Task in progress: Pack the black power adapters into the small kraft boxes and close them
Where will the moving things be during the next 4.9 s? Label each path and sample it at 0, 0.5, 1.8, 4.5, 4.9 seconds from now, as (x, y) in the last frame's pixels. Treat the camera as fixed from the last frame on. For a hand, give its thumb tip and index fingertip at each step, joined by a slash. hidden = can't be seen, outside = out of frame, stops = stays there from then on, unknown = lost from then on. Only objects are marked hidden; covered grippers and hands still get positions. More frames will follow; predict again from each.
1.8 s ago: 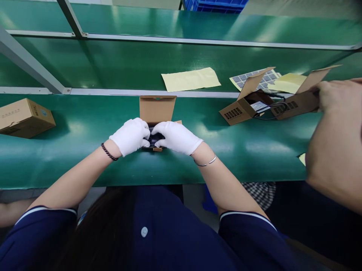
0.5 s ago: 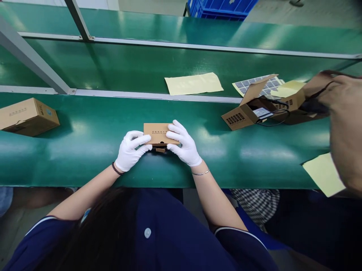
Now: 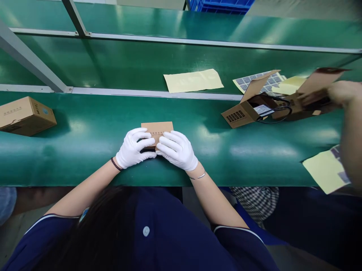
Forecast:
small kraft box: (157, 135) (157, 136) (102, 150) (33, 120) (33, 120)
small kraft box: (246, 109) (246, 109) (106, 107) hidden hidden
small kraft box: (305, 102) (305, 102) (305, 102) (305, 102) (210, 110)
black power adapter with cord: (264, 109) (264, 109) (104, 113) hidden hidden
black power adapter with cord: hidden hidden hidden (222, 112) (206, 112)
left hand: (156, 154)/(153, 142) (156, 151)/(153, 142) (128, 156)/(130, 155) (188, 175)/(192, 163) (167, 159)/(171, 149)
right hand: (157, 153)/(157, 148) (158, 151)/(156, 148) (127, 111)/(135, 97) (168, 137)/(168, 128) (191, 123)/(198, 118)

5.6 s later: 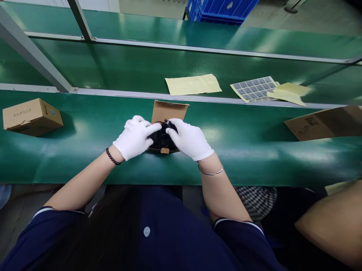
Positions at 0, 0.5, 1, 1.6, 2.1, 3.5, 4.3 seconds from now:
small kraft box: (166, 132) (174, 134) (178, 132) (178, 129) (179, 129) (181, 127) (183, 130)
black power adapter with cord: (162, 137) (172, 139) (174, 139) (173, 141) (173, 139) (180, 139) (183, 134)
left hand: (149, 137)/(159, 128) (160, 144)/(164, 134) (167, 141)/(161, 141) (161, 131)/(163, 132) (165, 129)/(163, 127) (170, 143)/(167, 138) (169, 146)/(178, 140)
right hand: (168, 130)/(166, 124) (179, 131)/(176, 130) (178, 133)/(176, 132) (177, 134)/(171, 134) (171, 135)/(169, 121) (177, 135)/(168, 132) (196, 124)/(194, 113)

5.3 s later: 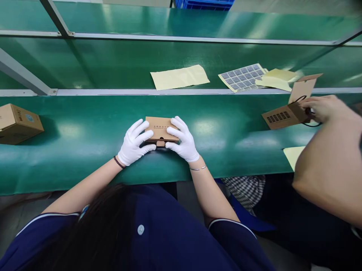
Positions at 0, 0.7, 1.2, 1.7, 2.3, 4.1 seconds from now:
small kraft box: (160, 132) (162, 131) (149, 124) (48, 111) outside hidden
small kraft box: (287, 113) (287, 113) (287, 113) (209, 113) (119, 128) (141, 133)
black power adapter with cord: hidden (219, 115) (219, 115) (212, 114) (133, 136) (152, 142)
left hand: (153, 145)/(153, 134) (157, 150)/(154, 138) (156, 143)/(157, 133) (78, 113)/(79, 114) (123, 130)/(129, 120) unknown
right hand: (166, 145)/(167, 130) (159, 147)/(158, 143) (155, 141)/(155, 124) (209, 121)/(220, 106) (136, 143)/(149, 112) (152, 131)/(148, 125)

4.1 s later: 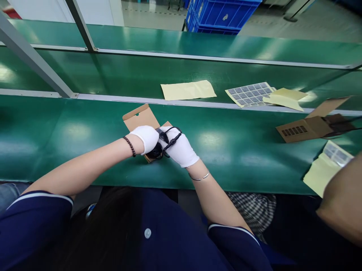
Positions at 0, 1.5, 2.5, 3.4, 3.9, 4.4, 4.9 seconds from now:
small kraft box: (149, 135) (149, 135) (148, 136) (150, 137) (147, 131) (149, 129) (145, 128)
black power adapter with cord: (158, 146) (155, 146) (157, 145) (160, 145) (158, 143) (156, 140) (151, 140)
black plastic ring bracket: hidden hidden hidden (170, 114) (158, 125) (159, 127) hidden
right hand: (159, 136)/(156, 130) (156, 137)/(156, 138) (159, 139)/(152, 134) (173, 120)/(170, 111) (159, 139)/(159, 139) (162, 136)/(157, 130) (155, 134)/(155, 133)

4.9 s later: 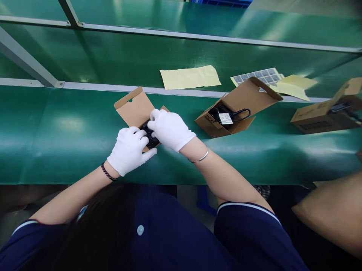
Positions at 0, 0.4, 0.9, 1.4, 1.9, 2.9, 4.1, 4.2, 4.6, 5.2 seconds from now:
small kraft box: (144, 123) (147, 117) (148, 114) (156, 118) (162, 157) (147, 122) (146, 122) (146, 122) (145, 120) (36, 111)
small kraft box: (231, 115) (231, 115) (231, 115) (228, 112) (127, 106) hidden hidden hidden hidden hidden
small kraft box: (324, 115) (324, 115) (324, 115) (324, 115) (324, 115) (324, 115) (324, 115) (324, 115) (324, 115) (203, 121)
black power adapter with cord: (150, 135) (147, 128) (155, 124) (160, 124) (163, 164) hidden hidden hidden hidden hidden
left hand: (155, 148)/(145, 145) (146, 139)/(135, 118) (153, 141)/(157, 127) (149, 137)/(160, 129) (151, 179)/(160, 172) (142, 134)/(146, 129) (142, 140)/(140, 129) (142, 140)/(140, 130) (141, 135)/(140, 130) (78, 109)/(78, 103)
right hand: (155, 129)/(154, 128) (153, 133)/(152, 123) (159, 124)/(154, 122) (209, 114)/(210, 111) (141, 117)/(139, 97) (160, 119)/(154, 116) (145, 138)/(143, 133) (145, 137)/(142, 133) (146, 129)/(153, 115) (217, 117)/(228, 109)

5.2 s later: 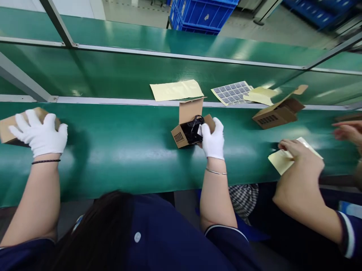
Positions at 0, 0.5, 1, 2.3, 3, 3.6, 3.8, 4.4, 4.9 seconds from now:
small kraft box: (27, 126) (1, 134) stops
small kraft box: (190, 129) (133, 137) (130, 139) (125, 141) (122, 138) (131, 135) (129, 134) (128, 133) (130, 131)
black power adapter with cord: (194, 130) (139, 142) (135, 145) (132, 140) (130, 141) (135, 144) stops
left hand: (73, 123)/(72, 117) (129, 134)/(131, 133) (131, 132)/(131, 134) (124, 129)/(124, 125) (110, 134)/(119, 131) (115, 152)/(122, 152) (115, 152)/(122, 151) (116, 152)/(123, 153) (124, 137)/(128, 135)
right hand: (203, 125)/(211, 117) (150, 142)/(152, 130) (143, 143)/(140, 144) (143, 140)/(135, 136) (142, 140)/(142, 137) (135, 137)/(133, 132) (140, 136)/(132, 130) (137, 130)/(137, 133) (143, 134)/(139, 135)

